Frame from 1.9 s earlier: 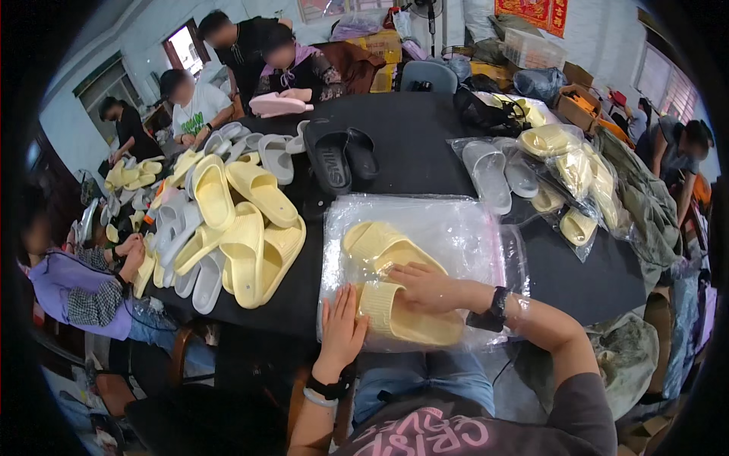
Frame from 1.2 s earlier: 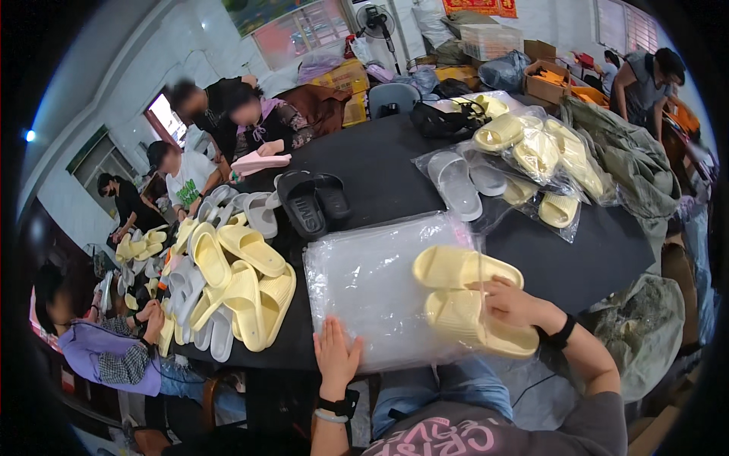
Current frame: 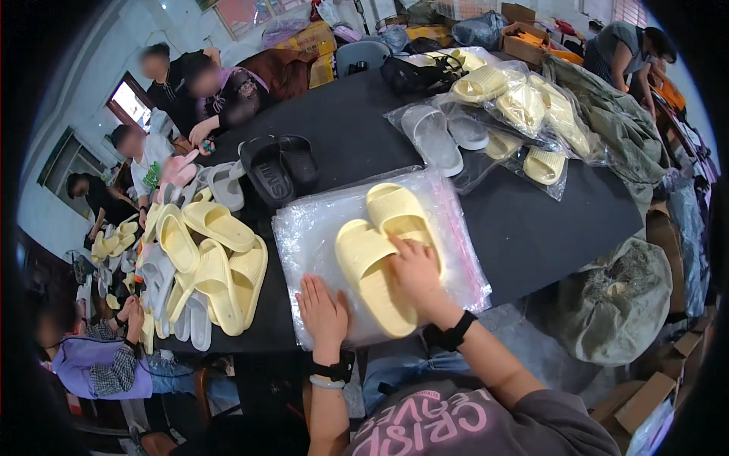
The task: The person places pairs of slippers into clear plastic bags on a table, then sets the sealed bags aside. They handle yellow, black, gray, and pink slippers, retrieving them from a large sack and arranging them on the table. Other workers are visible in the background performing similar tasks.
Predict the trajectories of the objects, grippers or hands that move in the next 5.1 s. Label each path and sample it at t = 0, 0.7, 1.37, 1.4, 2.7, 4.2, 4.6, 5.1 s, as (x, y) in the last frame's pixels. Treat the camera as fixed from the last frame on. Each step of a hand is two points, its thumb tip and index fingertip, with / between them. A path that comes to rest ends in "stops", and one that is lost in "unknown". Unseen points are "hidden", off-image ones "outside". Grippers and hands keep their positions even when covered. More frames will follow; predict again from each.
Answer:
pair of yellow slippers: (391, 256) (389, 223) (371, 241) (371, 241) (213, 174) (218, 159) stops
left hand: (339, 294)/(312, 276) (339, 294)/(310, 275) (342, 292)/(327, 267) (350, 289)/(335, 263) (221, 180)/(212, 175) (353, 301)/(340, 274) (372, 300)/(347, 269) (376, 300)/(349, 270)
right hand: (393, 271)/(394, 263) (393, 245)/(399, 242) (430, 280)/(439, 248) (430, 281)/(438, 249) (438, 283)/(443, 252) (441, 275)/(460, 240) (451, 273)/(456, 241) (528, 85)/(532, 79)

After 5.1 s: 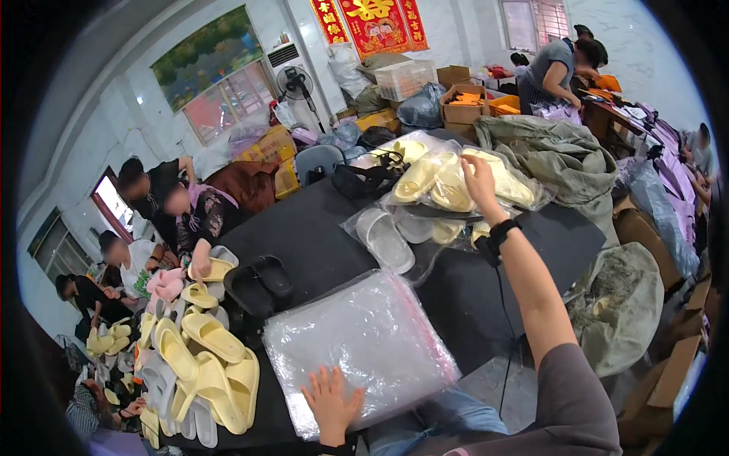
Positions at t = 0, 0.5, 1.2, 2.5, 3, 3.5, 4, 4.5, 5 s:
pair of yellow slippers: (439, 180) (437, 196) (321, 284) (343, 361) (343, 361) (343, 361) (342, 353) (345, 360) (344, 362)
clear plastic bag: (439, 182) (438, 198) (320, 284) (354, 360) (352, 360) (344, 365) (344, 360) (351, 365) (350, 364)
left hand: (362, 391)/(334, 370) (362, 391)/(335, 371) (363, 390)/(337, 370) (340, 399)/(330, 380) (297, 426)/(267, 405) (286, 414)/(282, 411) (279, 411)/(277, 409) (298, 408)/(285, 389) (335, 412)/(313, 386)
right hand: (459, 165)/(463, 156) (454, 180)/(460, 184) (359, 258)/(363, 254) (419, 353)/(427, 323) (415, 365)/(418, 315) (430, 397)/(422, 393) (449, 320)/(442, 332) (403, 366)/(382, 357) (361, 383)/(346, 376)

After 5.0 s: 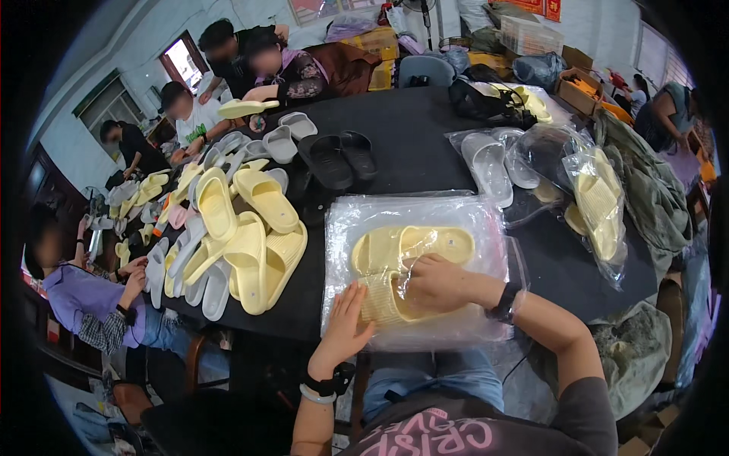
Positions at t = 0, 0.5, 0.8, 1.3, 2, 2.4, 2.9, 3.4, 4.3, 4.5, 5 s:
pair of yellow slippers: (410, 272) (407, 266) (420, 272) (543, 247) (402, 293) (452, 274) (449, 270) (450, 270) (342, 237) (286, 186) (302, 144)
left hand: (372, 323)/(362, 286) (373, 316)/(353, 277) (366, 307)/(340, 279) (387, 311)/(362, 277) (383, 323)/(368, 289) (383, 318)/(362, 279) (357, 247)/(349, 220) (418, 273)/(422, 254) (337, 237)/(335, 234) (280, 178)/(282, 175) (337, 242)/(327, 216)
right hand: (416, 302)/(404, 289) (410, 286)/(395, 276) (425, 289)/(409, 278) (553, 257)/(547, 242) (390, 306)/(387, 288) (444, 283)/(441, 271) (459, 313)/(462, 292) (457, 310)/(458, 290) (473, 315)/(480, 293) (471, 315)/(476, 294) (477, 317)/(483, 293)

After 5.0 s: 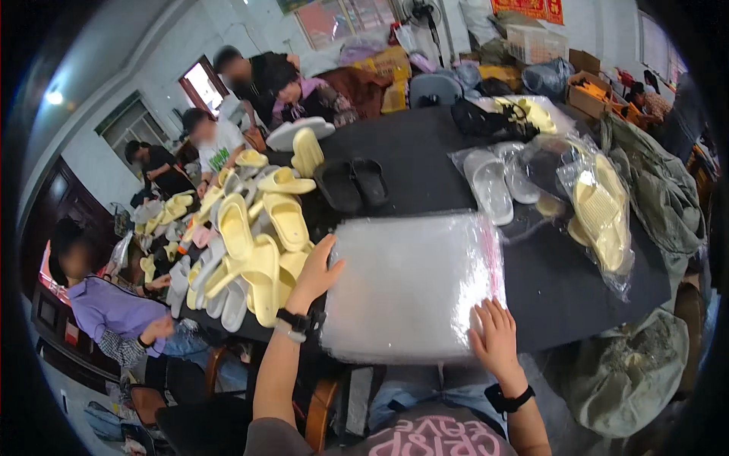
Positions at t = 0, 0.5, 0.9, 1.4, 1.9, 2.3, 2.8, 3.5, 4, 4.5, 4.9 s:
pair of yellow slippers: (600, 213) (600, 213) (600, 213) (600, 213) (593, 201) (555, 174) (394, 280) (401, 282) stops
clear plastic bag: (599, 220) (599, 220) (599, 220) (599, 220) (593, 201) (556, 179) (403, 285) (420, 290) stops
left hand: (341, 262)/(333, 237) (343, 309)/(327, 287) (368, 323)/(360, 294) (387, 322)/(374, 295) (395, 320)/(380, 294) (397, 320)/(381, 293) (397, 326)/(387, 303) (339, 326)/(328, 306) (329, 323)/(326, 301) (358, 299)/(347, 283) (364, 303)/(352, 284)
right hand: (475, 332)/(480, 309) (492, 305)/(505, 280) (476, 326)/(480, 294) (509, 302)/(516, 272) (583, 230)/(612, 205) (559, 237)/(577, 189) (416, 337)/(397, 309) (492, 288)/(506, 257) (510, 325)/(510, 309) (461, 299)/(466, 305) (489, 303)/(460, 318)

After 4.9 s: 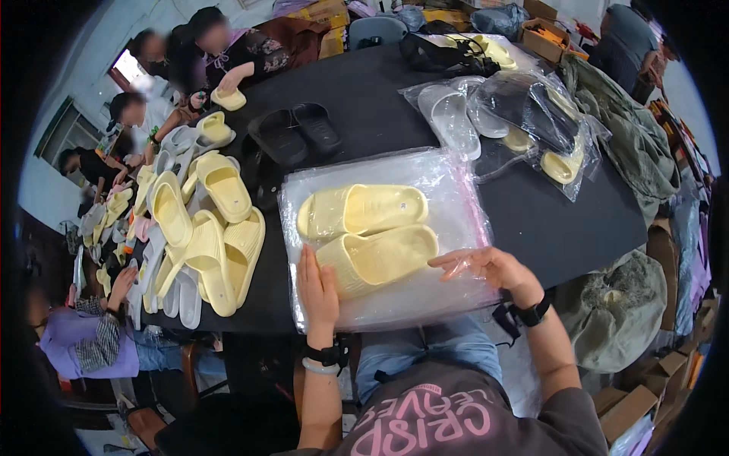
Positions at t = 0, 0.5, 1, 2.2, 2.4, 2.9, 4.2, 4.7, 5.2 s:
pair of yellow slippers: (368, 237) (368, 237) (363, 239) (394, 247) (393, 252) (397, 230) (288, 261) (244, 259) (240, 258)
left hand: (327, 267)/(309, 248) (322, 264)/(312, 244) (319, 265)/(312, 245) (317, 280)/(311, 256) (385, 289)/(377, 259) (410, 234)/(395, 212) (283, 264)/(282, 260) (248, 266)/(244, 266) (266, 267)/(242, 260)
right hand: (474, 251)/(441, 272) (420, 227)/(397, 232) (380, 249)/(364, 246) (392, 273)/(387, 241) (446, 263)/(455, 229) (446, 263)/(450, 234) (433, 279)/(440, 243) stops

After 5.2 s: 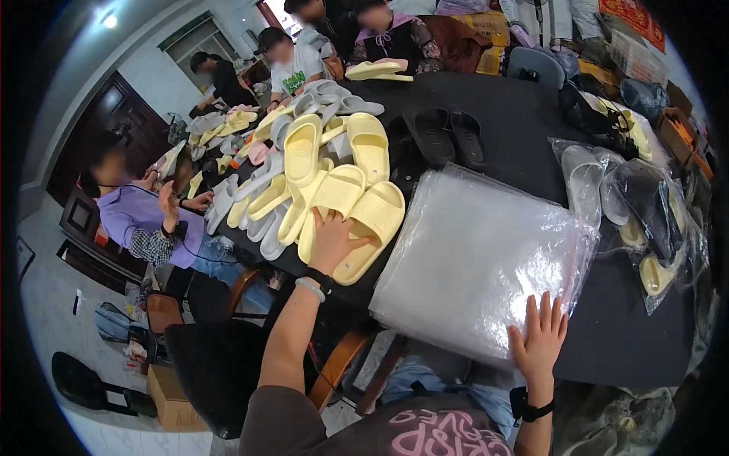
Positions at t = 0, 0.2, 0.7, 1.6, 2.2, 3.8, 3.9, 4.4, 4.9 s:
pair of yellow slippers: (351, 222) (349, 217) (341, 205) stops
bagged pair of black slippers: (649, 205) (649, 205) (649, 205) (649, 205) (649, 205) (496, 249) (494, 249) (515, 268) (511, 268)
left hand: (370, 241)/(350, 225) (366, 233)/(349, 218) (360, 218)/(342, 203) (417, 276)/(404, 245) (420, 285)/(405, 247) (489, 318)/(478, 292) (484, 318)/(467, 301) (401, 325)/(408, 310) (399, 278)/(396, 256)
right hand: (514, 328)/(535, 299) (515, 328)/(536, 300) (515, 328)/(537, 300) (541, 321)/(563, 290) (547, 317)/(561, 288) (516, 316)/(505, 296) (506, 319)/(499, 296) (561, 322)/(592, 301) (583, 328)/(583, 309)

